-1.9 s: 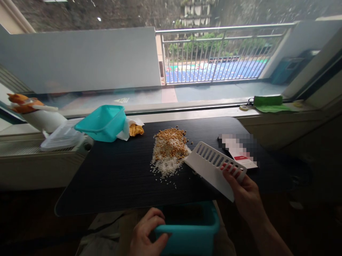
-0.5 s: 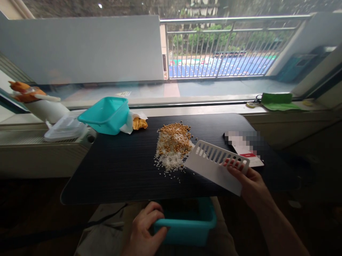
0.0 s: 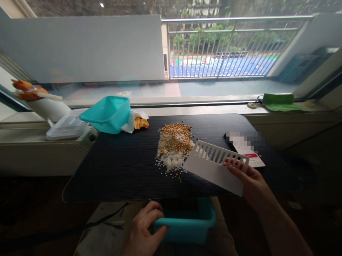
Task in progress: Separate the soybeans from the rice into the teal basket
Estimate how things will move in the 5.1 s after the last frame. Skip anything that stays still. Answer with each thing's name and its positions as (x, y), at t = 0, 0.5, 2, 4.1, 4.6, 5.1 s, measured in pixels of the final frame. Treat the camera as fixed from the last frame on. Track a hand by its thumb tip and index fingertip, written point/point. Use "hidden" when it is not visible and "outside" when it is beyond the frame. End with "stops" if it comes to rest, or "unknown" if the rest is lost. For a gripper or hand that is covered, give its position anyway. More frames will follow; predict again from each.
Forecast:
white slotted plastic scraper: (216, 166) (203, 168) (213, 155) (206, 134) (209, 140) (203, 140)
teal plastic basket: (184, 221) (176, 220) (185, 219) hidden hidden hidden
left hand: (161, 222)/(166, 225) (154, 221)/(158, 226) (161, 223)/(164, 226) unknown
right hand: (228, 163)/(226, 161) (213, 165)/(210, 163) (222, 152)/(221, 151) (212, 133)/(214, 133) (216, 139)/(215, 138) (209, 139)/(209, 137)

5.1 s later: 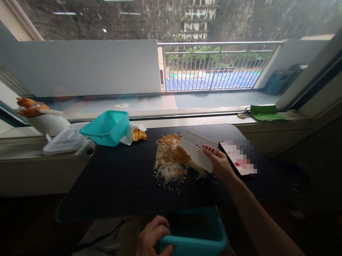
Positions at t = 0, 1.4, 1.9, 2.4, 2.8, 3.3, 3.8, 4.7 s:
white slotted plastic scraper: (198, 150) (239, 152) (294, 189) (303, 196) (309, 202) (327, 206) (334, 207) (318, 207)
teal plastic basket: hidden (239, 234) (258, 231) (259, 230) (259, 229) (259, 230) (262, 230) (262, 232)
right hand: (204, 149)/(204, 147) (249, 158)/(249, 156) (310, 196)/(311, 196) (319, 203)/(316, 202) (327, 213)/(324, 208) outside/(341, 208) outside outside/(330, 208)

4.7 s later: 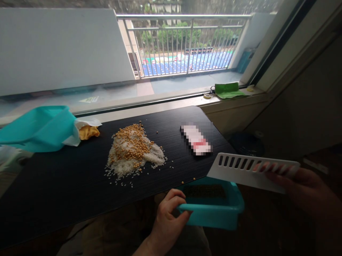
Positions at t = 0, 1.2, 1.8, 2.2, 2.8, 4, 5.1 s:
white slotted plastic scraper: (251, 171) (197, 168) (162, 162) (165, 164) (159, 169) (168, 167) (162, 162)
teal plastic basket: (210, 203) (186, 213) (154, 225) (154, 226) (144, 230) (140, 231) (140, 230)
left hand: (188, 208)/(190, 211) (162, 226)/(163, 230) (127, 245)/(127, 247) (125, 245)/(127, 246) (116, 250)/(119, 250) (113, 248)/(114, 250) (115, 244)/(117, 246)
right hand: (266, 173)/(260, 170) (208, 167)/(206, 165) (170, 160)/(171, 158) (171, 163)/(172, 161) (167, 166)/(168, 165) (175, 166)/(176, 164) (169, 161)/(171, 159)

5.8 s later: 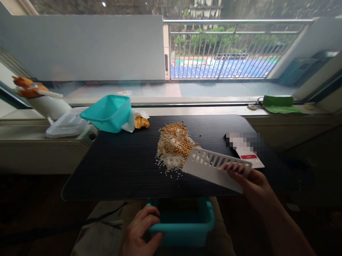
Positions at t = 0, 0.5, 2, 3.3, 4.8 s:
white slotted plastic scraper: (217, 169) (219, 160) (215, 175) (215, 163) (219, 159)
right hand: (228, 170)/(225, 168) (230, 160)/(227, 159) (227, 173)/(223, 172) (227, 163)/(225, 161) (230, 159)/(228, 158)

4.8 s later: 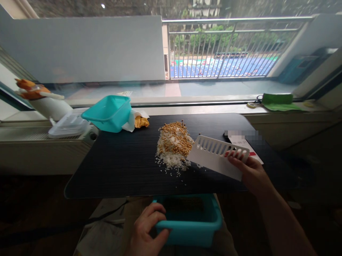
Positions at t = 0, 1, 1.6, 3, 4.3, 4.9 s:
white slotted plastic scraper: (219, 156) (214, 158) (214, 161) (214, 165) (205, 146) (195, 148)
right hand: (229, 156)/(227, 155) (227, 157)/(225, 157) (225, 159)/(223, 159) (227, 164)/(224, 163) (213, 147)/(211, 146) (204, 149)/(202, 148)

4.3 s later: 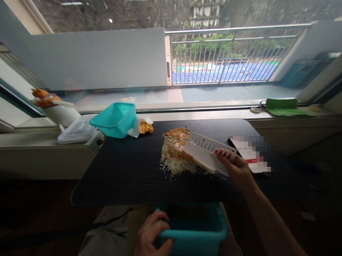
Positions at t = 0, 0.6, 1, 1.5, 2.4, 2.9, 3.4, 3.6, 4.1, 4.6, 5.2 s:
white slotted plastic scraper: (209, 152) (200, 154) (196, 156) (193, 158) (210, 158) (233, 181) (223, 182) (219, 177) (219, 177) (233, 181) (218, 166)
teal plastic basket: (192, 228) (193, 229) (194, 229) (192, 230) (191, 228) (195, 230) (197, 234) (196, 239) (193, 234) (202, 236) (195, 236)
pile of soybeans and rice: (178, 151) (178, 152) (179, 153) (178, 154) (176, 158) (176, 158) (176, 163) (175, 163) (175, 165) (178, 169) (178, 169)
left hand: (167, 235)/(170, 237) (168, 236)/(171, 238) (167, 237)/(171, 239) (165, 238)/(170, 240) (171, 228)/(172, 233) (177, 226)/(176, 232) (179, 229)/(179, 232) (178, 233)/(178, 240) (175, 232)/(176, 237) (183, 233)/(183, 237) (176, 235)/(178, 240)
right hand: (218, 154)/(216, 153) (209, 156)/(206, 154) (206, 157)/(203, 156) (202, 159)/(200, 158) (223, 159)/(221, 156) (247, 192)/(244, 182) (237, 186)/(239, 178) (232, 180)/(233, 175) (230, 180)/(230, 173) (245, 187)/(246, 181) (226, 167)/(229, 163)

